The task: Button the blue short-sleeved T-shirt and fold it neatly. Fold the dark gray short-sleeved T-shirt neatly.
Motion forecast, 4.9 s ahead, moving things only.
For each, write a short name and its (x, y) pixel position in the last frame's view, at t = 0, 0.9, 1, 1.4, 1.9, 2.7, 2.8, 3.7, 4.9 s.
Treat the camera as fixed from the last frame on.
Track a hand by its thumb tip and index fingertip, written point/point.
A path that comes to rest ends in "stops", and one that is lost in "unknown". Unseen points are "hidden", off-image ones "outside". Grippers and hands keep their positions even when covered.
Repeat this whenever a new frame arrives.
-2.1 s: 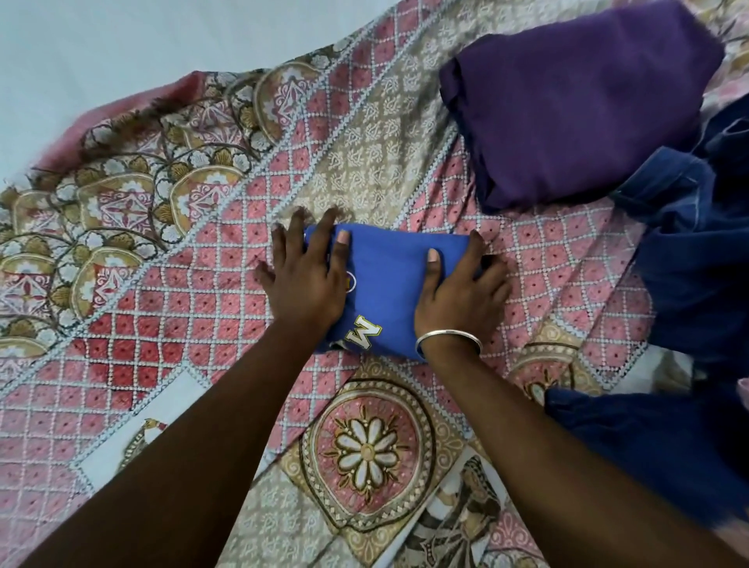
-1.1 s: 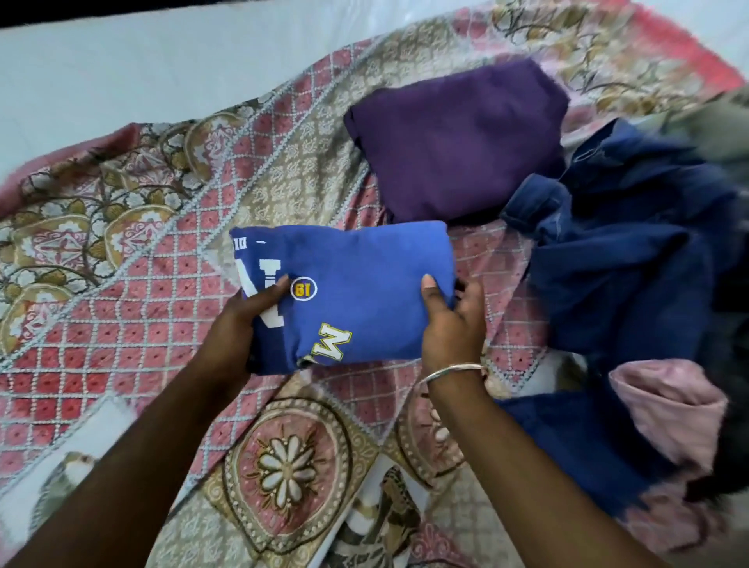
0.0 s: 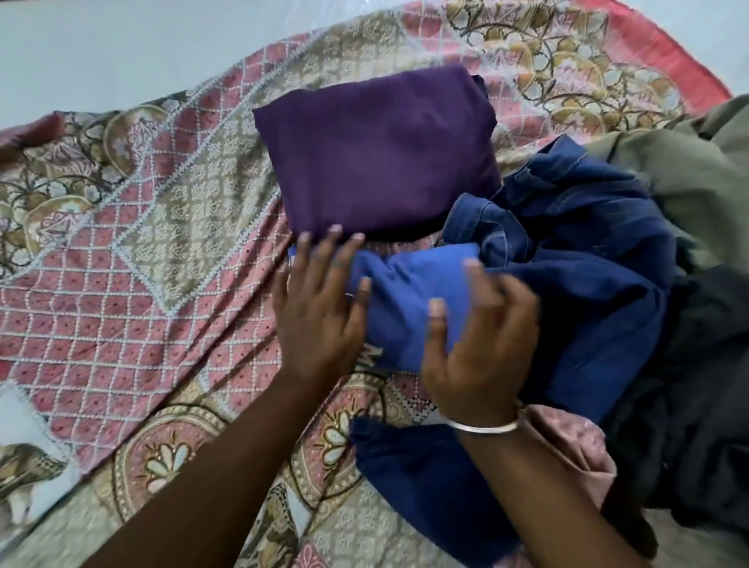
blue printed T-shirt: (396, 302) (406, 297) (404, 300) (399, 308) (392, 321) stops
dark gray polo T-shirt: (691, 398) (691, 398) (691, 398) (691, 398) (691, 398) (691, 398) (691, 398) (634, 441) (744, 321)
pink patterned garment: (571, 447) (571, 447) (571, 447) (571, 447) (591, 503) outside (585, 535) (497, 532) (497, 532)
dark blue denim garment: (585, 275) (574, 270) (571, 278) (619, 287) (639, 483) stops
left hand: (361, 278)/(348, 234) (419, 302)/(411, 260) (463, 325)/(458, 279) (479, 328)/(457, 272) (524, 383)/(483, 356) outside outside unknown
right hand: (444, 295)/(478, 257) (531, 312)/(563, 234) (548, 327)/(590, 260) (546, 340)/(576, 280) (666, 543)/(656, 504) outside outside unknown

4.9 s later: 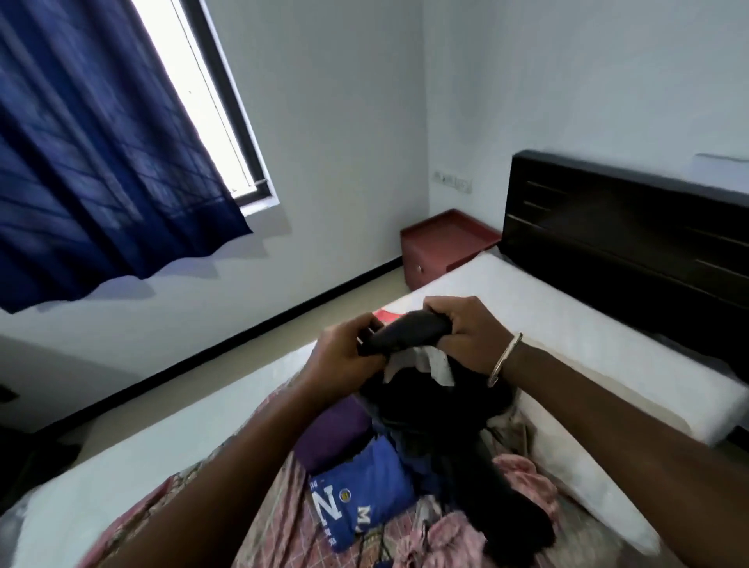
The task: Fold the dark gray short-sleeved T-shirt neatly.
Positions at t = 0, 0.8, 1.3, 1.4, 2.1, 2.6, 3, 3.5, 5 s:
dark gray polo T-shirt: (439, 416) (307, 311) (212, 346) (210, 345) (150, 417) (48, 559) outside outside outside
left hand: (382, 359)/(384, 347) outside outside outside outside unknown
right hand: (435, 338)/(431, 330) (168, 18)/(166, 14) (78, 138)/(94, 122) (91, 126)/(91, 109) outside outside outside outside outside

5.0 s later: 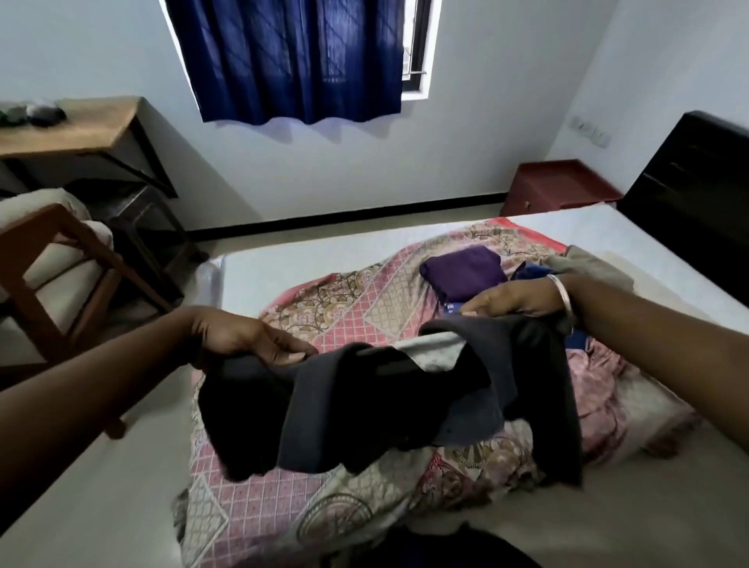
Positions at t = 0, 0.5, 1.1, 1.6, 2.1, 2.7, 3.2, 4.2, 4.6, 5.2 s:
dark gray polo T-shirt: (392, 404) (380, 394) (369, 352) (357, 373) (358, 380) (366, 381) (365, 379) (365, 400) (363, 383) (362, 380)
left hand: (298, 370)/(314, 383) (310, 323)/(302, 333) (305, 290)/(302, 291) (312, 330)/(311, 317) (315, 332)/(311, 318) (320, 440)/(317, 439) (335, 455)/(327, 476) (289, 526)/(292, 549) (300, 475)/(298, 464) (342, 375)/(332, 357)
right hand: (460, 327)/(451, 338) (430, 301)/(431, 309) (389, 268)/(388, 264) (371, 343)/(375, 328) (373, 342)/(377, 327) (429, 412)/(452, 408) (436, 433)/(439, 435) (472, 473)/(482, 485) (423, 423)/(429, 413) (396, 365)/(404, 350)

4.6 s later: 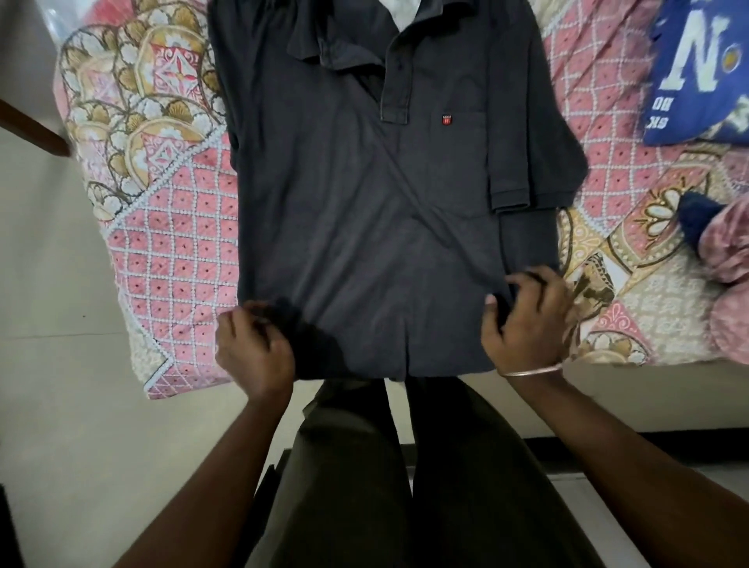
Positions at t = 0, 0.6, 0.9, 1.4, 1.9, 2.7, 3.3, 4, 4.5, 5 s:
dark gray polo T-shirt: (392, 193) (393, 182) (393, 182) (393, 182) (462, 118) (461, 136) (484, 129) (514, 136) (481, 162) (425, 180)
left hand: (263, 331)/(260, 311) (352, 155)/(336, 106) (354, 155)/(339, 109) (461, 103)/(457, 58) (456, 111)/(451, 64) (459, 109)/(453, 62) (663, 78)/(636, 82) (721, 1)/outside (704, 48)/outside (583, 155)/(596, 138)
right hand: (494, 295)/(512, 278) (476, 152)/(503, 116) (473, 153)/(502, 117) (470, 153)/(496, 117) (638, 72)/(634, 75) (664, 114)/(672, 83) (707, 110)/(716, 69) (725, 96)/(722, 103) (682, 120)/(732, 93) (590, 199)/(592, 204)

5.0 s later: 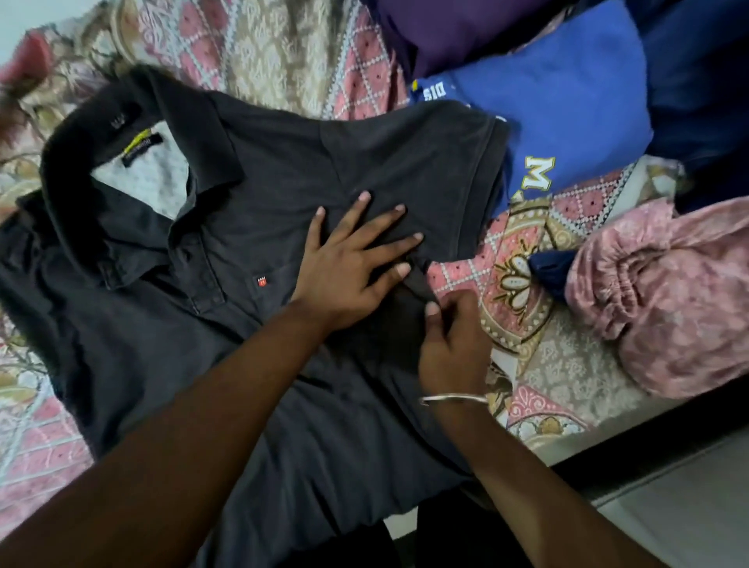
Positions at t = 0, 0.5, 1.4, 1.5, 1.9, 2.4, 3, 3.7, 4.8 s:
dark gray polo T-shirt: (263, 345) (273, 352) (290, 352) (290, 352) (290, 352) (281, 358) (237, 378) (184, 398) (348, 318)
left hand: (405, 264)/(417, 233) (424, 271)/(425, 214) (249, 402)/(197, 364) (248, 415)/(181, 378) (246, 417)/(184, 378) (38, 308)/(12, 304) outside/(10, 335) outside (373, 158)/(354, 129)
right hand: (432, 305)/(435, 310) (466, 369)/(466, 384) (341, 385)/(370, 320) (348, 395)/(399, 319) (233, 317)/(253, 249) (246, 313)/(260, 249) (249, 312)/(259, 248) (250, 310)/(264, 247) (436, 207)/(430, 202)

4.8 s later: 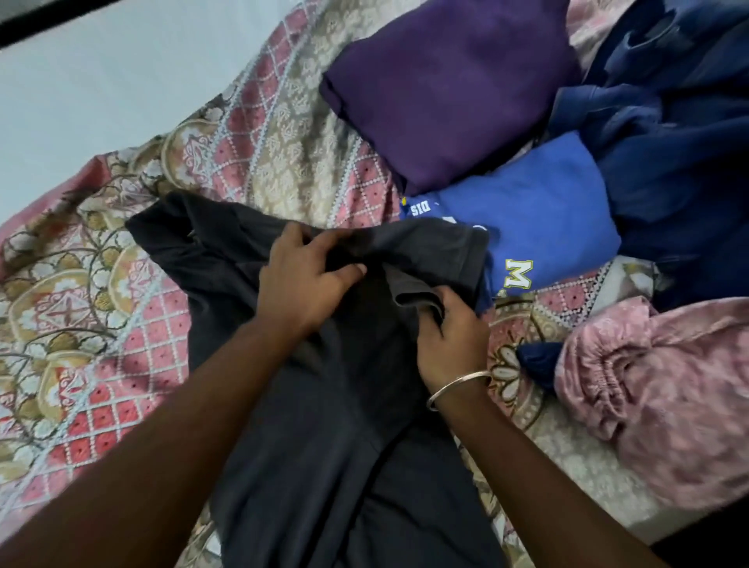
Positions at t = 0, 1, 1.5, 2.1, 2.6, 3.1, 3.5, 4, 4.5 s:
dark gray polo T-shirt: (339, 404) (338, 406) (333, 396) (342, 378) (343, 385) (327, 388) (337, 396) (357, 403) (365, 417)
left hand: (365, 258)/(351, 231) (249, 264)/(235, 271) (198, 235)/(200, 240) (229, 199)/(237, 194) (315, 258)/(329, 238) (386, 395)/(393, 392) (397, 346)/(411, 355) (408, 351)/(412, 343) (372, 364)/(370, 336)
right hand: (422, 301)/(418, 295) (446, 260)/(442, 261) (449, 251)/(453, 244) (465, 226)/(476, 223) (460, 274)/(474, 279) (369, 452)/(375, 446) (374, 516)/(380, 522) outside outside/(521, 565)

